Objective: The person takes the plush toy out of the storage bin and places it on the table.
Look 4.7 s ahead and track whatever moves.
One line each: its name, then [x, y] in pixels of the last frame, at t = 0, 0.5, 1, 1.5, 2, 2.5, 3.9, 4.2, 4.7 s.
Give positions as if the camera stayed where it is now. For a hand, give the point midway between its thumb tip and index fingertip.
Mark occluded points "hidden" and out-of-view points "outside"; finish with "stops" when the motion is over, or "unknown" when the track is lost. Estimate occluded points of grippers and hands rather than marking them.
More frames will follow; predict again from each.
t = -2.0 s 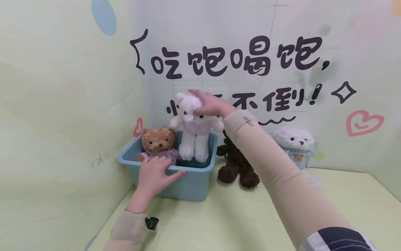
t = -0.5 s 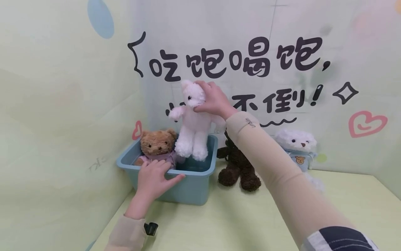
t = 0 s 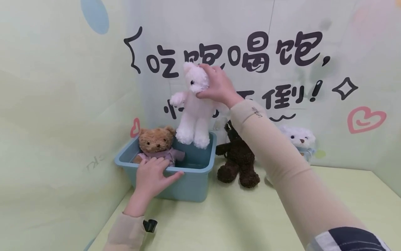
pale pink plush bear: [197, 107] [202, 93] [215, 91] [227, 96] [239, 114] [261, 132] [311, 161] [316, 174] [323, 190]
right hand: [192, 80] [198, 65] [210, 62] [220, 66] [230, 83] [247, 101] [294, 129] [297, 141] [303, 156]

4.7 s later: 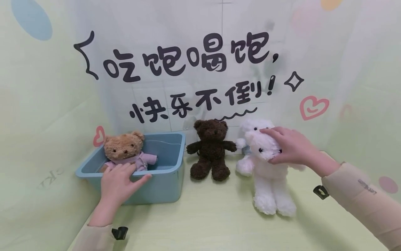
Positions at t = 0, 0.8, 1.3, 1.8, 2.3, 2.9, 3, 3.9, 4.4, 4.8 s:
pale pink plush bear: [271, 174] [274, 188] [274, 187] [270, 185] stops
left hand: [137, 177] [138, 178] [138, 177] [137, 178] [138, 178] [135, 179] [134, 181] [129, 191] stops
right hand: [260, 146] [262, 161] [257, 153] [253, 150] [244, 134] [210, 126] [205, 126] [168, 128] [132, 132] [112, 137]

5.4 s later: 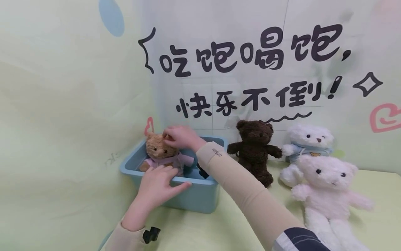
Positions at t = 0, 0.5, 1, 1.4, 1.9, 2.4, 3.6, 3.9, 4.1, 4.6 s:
tan teddy bear in pink hoodie: [165, 161] [165, 161] [164, 161] [166, 162] [167, 162] [169, 159] [174, 132] [182, 122] [188, 115] [216, 102]
right hand: [158, 139] [155, 141] [155, 145] [158, 148] [155, 148] [157, 148] [163, 111] [174, 100] [183, 91] [216, 76]

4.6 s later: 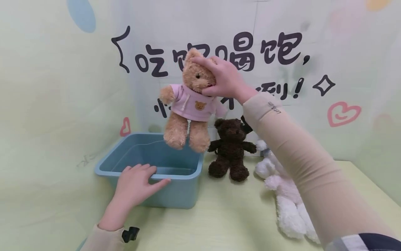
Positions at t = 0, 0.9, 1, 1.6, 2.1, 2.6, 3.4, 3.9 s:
tan teddy bear in pink hoodie: [193, 102] [236, 120] [238, 123] [241, 144] [239, 160] [237, 174] [236, 184] [236, 185]
right hand: [192, 76] [235, 95] [236, 98] [235, 122] [230, 138] [224, 152] [225, 159] [222, 157]

